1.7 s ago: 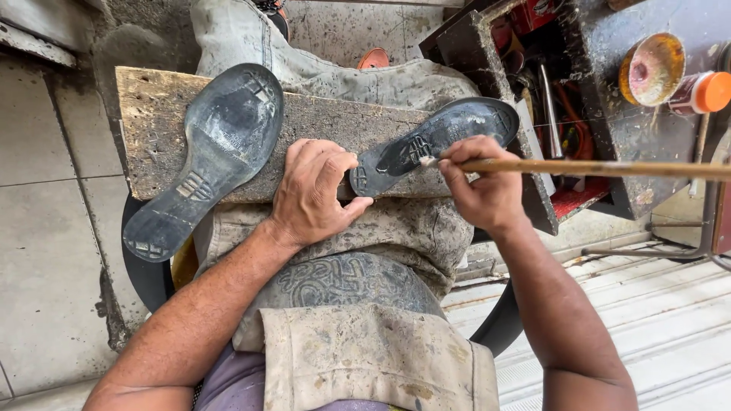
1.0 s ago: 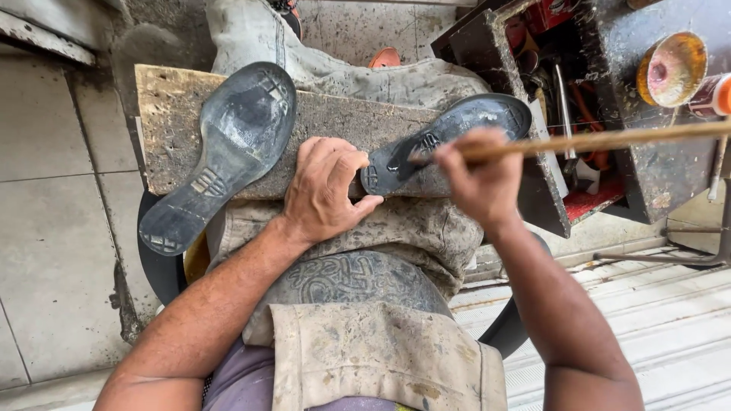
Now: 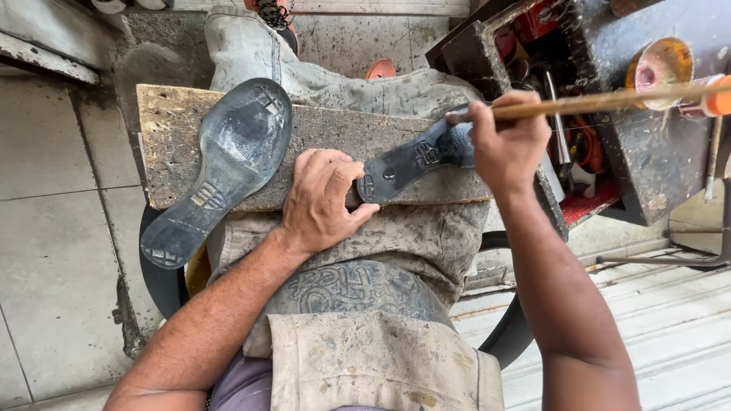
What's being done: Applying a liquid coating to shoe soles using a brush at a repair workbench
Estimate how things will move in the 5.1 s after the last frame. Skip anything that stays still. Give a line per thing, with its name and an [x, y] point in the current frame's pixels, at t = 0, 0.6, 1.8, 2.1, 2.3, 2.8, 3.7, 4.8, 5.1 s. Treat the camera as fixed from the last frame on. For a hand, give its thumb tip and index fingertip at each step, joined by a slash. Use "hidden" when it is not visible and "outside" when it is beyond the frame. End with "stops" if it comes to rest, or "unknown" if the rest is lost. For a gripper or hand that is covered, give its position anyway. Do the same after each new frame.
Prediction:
long wooden-handled brush: [600, 102] [605, 111] outside outside outside [546, 115] [568, 123] [528, 114] [523, 102]
black rubber shoe sole: [436, 150] [440, 146] [454, 148] [453, 146] [447, 143] [431, 146] [438, 144] [451, 144] [450, 142]
left hand: [377, 202]/[360, 176] [375, 199]/[360, 176] [387, 197]/[368, 164] [386, 197]/[366, 166] [381, 195]/[364, 166] [372, 189]/[358, 161] [373, 190]/[360, 164] [374, 190]/[358, 154] [375, 189]/[358, 153]
right hand: [476, 103]/[491, 106] [457, 150]/[473, 144] [710, 81]/[726, 72] [690, 73]/[699, 64] [696, 84]/[714, 83] [409, 158]/[420, 148] [449, 143]/[457, 141] [395, 142]/[405, 136] [381, 150]/[387, 150]

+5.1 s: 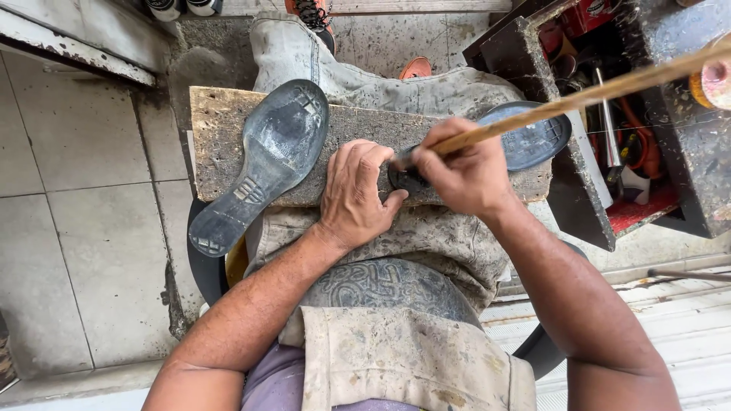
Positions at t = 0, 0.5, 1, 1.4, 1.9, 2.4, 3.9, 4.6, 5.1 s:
long wooden-handled brush: [565, 104] [623, 106] [649, 94] [645, 144] outside outside [701, 122] [690, 126] [696, 123]
black rubber shoe sole: [485, 144] [472, 147] [474, 146] [483, 143] [492, 146] [538, 141] [432, 185] stops
left hand: [406, 190]/[391, 153] [399, 193]/[395, 153] [400, 192]/[396, 154] [402, 193]/[397, 156] [405, 189]/[416, 142] [486, 96]/outside [420, 216]/[447, 183] [424, 220]/[448, 181] [425, 220]/[449, 181]
right hand: [414, 151]/[420, 151] [497, 112]/[504, 110] [503, 126]/[510, 125] [484, 147]/[488, 151] outside outside [544, 114]/[562, 113] [524, 134]/[546, 130] [523, 128]/[543, 127]

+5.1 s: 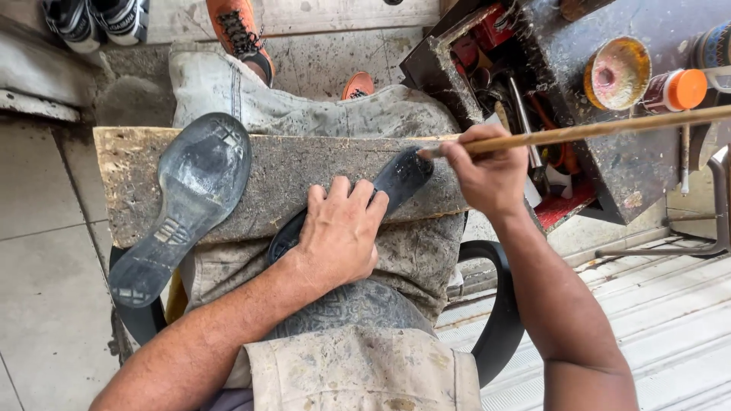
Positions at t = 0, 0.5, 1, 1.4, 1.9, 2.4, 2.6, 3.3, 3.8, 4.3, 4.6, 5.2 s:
long wooden-handled brush: [583, 130] [584, 136] [579, 142] [579, 147] [562, 116] [543, 135] [558, 127] [576, 127] [567, 156] [541, 186] [540, 132] [564, 167]
right hand: [441, 143]/[458, 141] [458, 132]/[472, 131] [451, 168]/[460, 168] [449, 166]/[459, 169] [421, 152]/[436, 149] [394, 170]/[407, 169] [427, 134]/[439, 141] [450, 144]/[464, 143] [429, 179]/[443, 177] [402, 202]/[410, 207] [409, 161]/[415, 166] [444, 171]/[459, 172]

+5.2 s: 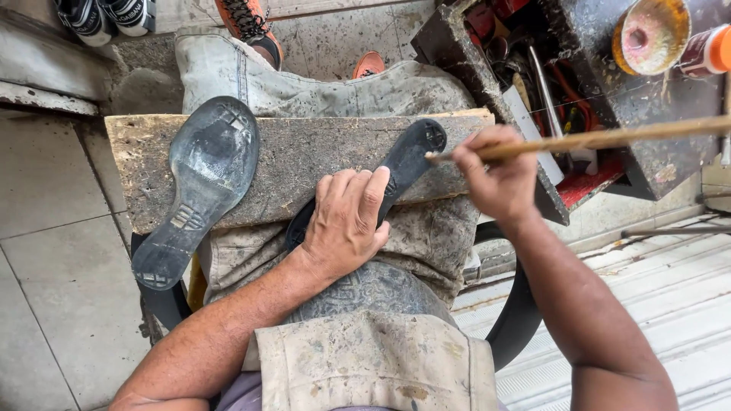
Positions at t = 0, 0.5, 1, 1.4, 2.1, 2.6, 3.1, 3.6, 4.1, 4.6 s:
long wooden-handled brush: [588, 139] outside outside [558, 166] [560, 172] [507, 224] [480, 235] [536, 199] [579, 116] [546, 128]
black rubber shoe sole: [377, 186] [405, 154] [396, 156] [391, 161] [386, 166] [382, 160] [381, 160] [383, 161] stops
left hand: [379, 221]/[385, 169] [419, 204]/[417, 126] [372, 219]/[360, 147] [367, 229]/[351, 151] [363, 226]/[340, 159] [365, 226]/[341, 161] stops
right hand: [457, 148]/[473, 148] [712, 43]/[729, 37] [716, 23]/outside [421, 171]/[434, 166] [423, 147]/[435, 151] [377, 173]/[382, 178] [358, 176]/[362, 183] [397, 169]/[403, 178] [445, 106]/[453, 110] [399, 141]/[412, 138]

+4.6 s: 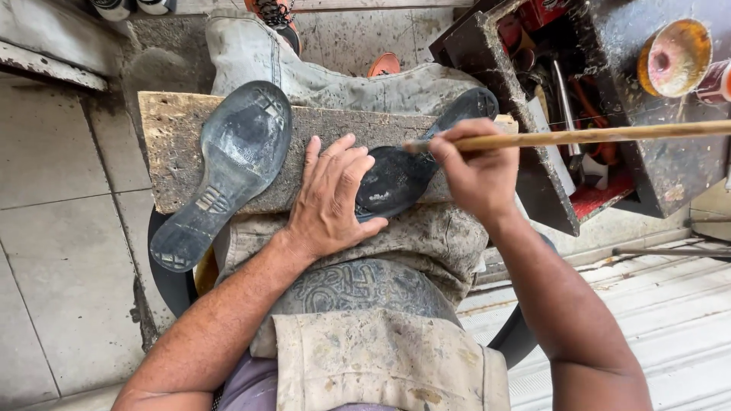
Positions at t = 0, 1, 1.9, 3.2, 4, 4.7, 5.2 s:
long wooden-handled brush: [577, 137] outside hidden [547, 140] [580, 165] [596, 88] outside
black rubber shoe sole: [413, 163] [425, 165] [383, 148] [387, 148] [393, 147] [399, 149] [404, 150]
left hand: [386, 221]/[373, 160] [395, 225]/[382, 165] [376, 83]/[418, 78] [339, 66]/[435, 99] [367, 79]/[433, 92] [380, 71]/[443, 101] [376, 75]/[448, 98]
right hand: [428, 140]/[443, 138] [722, 62]/outside unknown

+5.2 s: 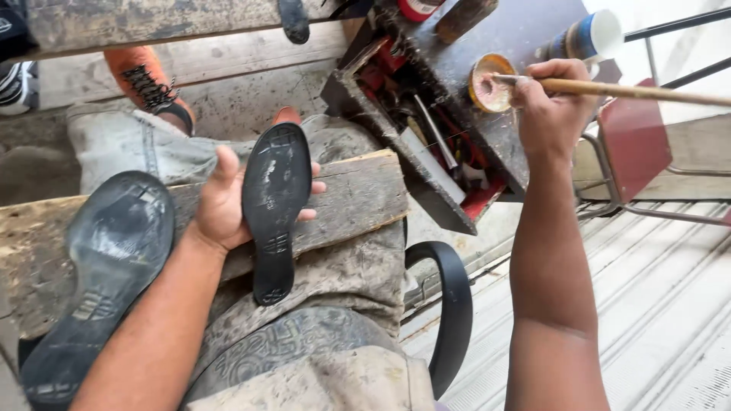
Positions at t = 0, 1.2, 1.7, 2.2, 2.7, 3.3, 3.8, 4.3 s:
long wooden-handled brush: [617, 90] [491, 143] [439, 218] [428, 147] [429, 144] [427, 146] [419, 204] [432, 162]
left hand: [222, 152]/[308, 153] [232, 138]/[310, 154] [244, 139]/[304, 152] [253, 143]/[299, 150] [252, 143]/[300, 153] [246, 142]/[303, 155] [242, 140]/[304, 159] [248, 139]/[307, 162]
right hand: [520, 82]/[527, 77] [437, 125]/[447, 128] [310, 174]/[315, 180] [312, 186]/[323, 189] [319, 181]/[329, 182] [311, 185]/[323, 186] [303, 166]/[306, 180] [314, 159]/[317, 175]

